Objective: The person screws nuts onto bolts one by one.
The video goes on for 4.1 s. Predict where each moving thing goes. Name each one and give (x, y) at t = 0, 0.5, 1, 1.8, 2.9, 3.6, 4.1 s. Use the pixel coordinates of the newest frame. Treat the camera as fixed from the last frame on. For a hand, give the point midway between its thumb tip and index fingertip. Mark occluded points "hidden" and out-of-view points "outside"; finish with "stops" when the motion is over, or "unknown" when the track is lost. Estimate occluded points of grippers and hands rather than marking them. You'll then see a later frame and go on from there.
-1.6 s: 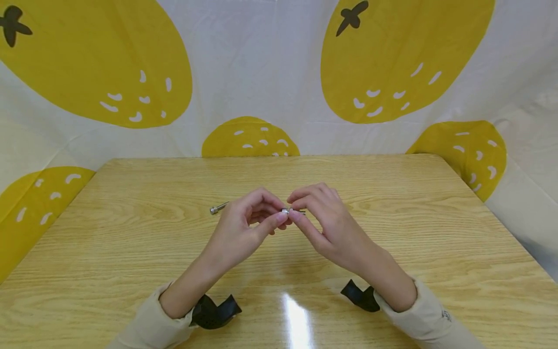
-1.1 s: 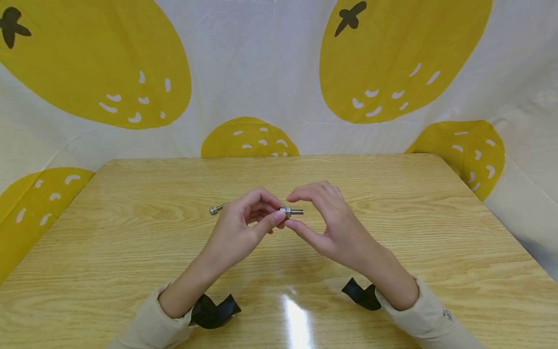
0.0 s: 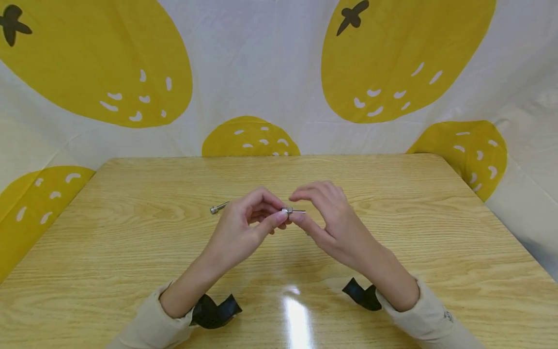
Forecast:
silver bolt: (294, 211) (294, 211) (287, 211) (294, 212) (295, 212) (294, 211) (269, 191)
silver hex nut: (290, 210) (290, 211) (291, 211) (290, 212) (290, 211) (289, 210) (264, 191)
left hand: (285, 215) (284, 214) (286, 216) (285, 215) (285, 215) (285, 214) (258, 194)

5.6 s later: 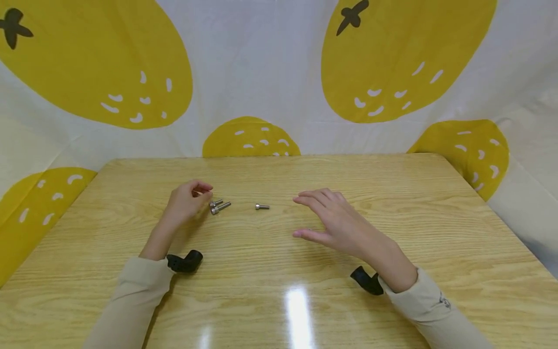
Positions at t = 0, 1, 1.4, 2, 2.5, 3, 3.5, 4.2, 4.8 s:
silver bolt: (262, 207) (262, 207) (262, 208) (263, 197) (275, 203) (279, 207) (275, 206) (285, 208) (286, 207)
silver hex nut: hidden (309, 231) (309, 231) (309, 231) (308, 231) (310, 231) (302, 223) (297, 206) (299, 206)
left hand: (210, 193) (257, 209) (256, 212) (256, 201) (268, 208) (272, 211) (271, 210) (279, 212) (279, 211)
right hand: (293, 218) (294, 219) (295, 220) (304, 218) (304, 233) (306, 235) (303, 228) (297, 207) (295, 209)

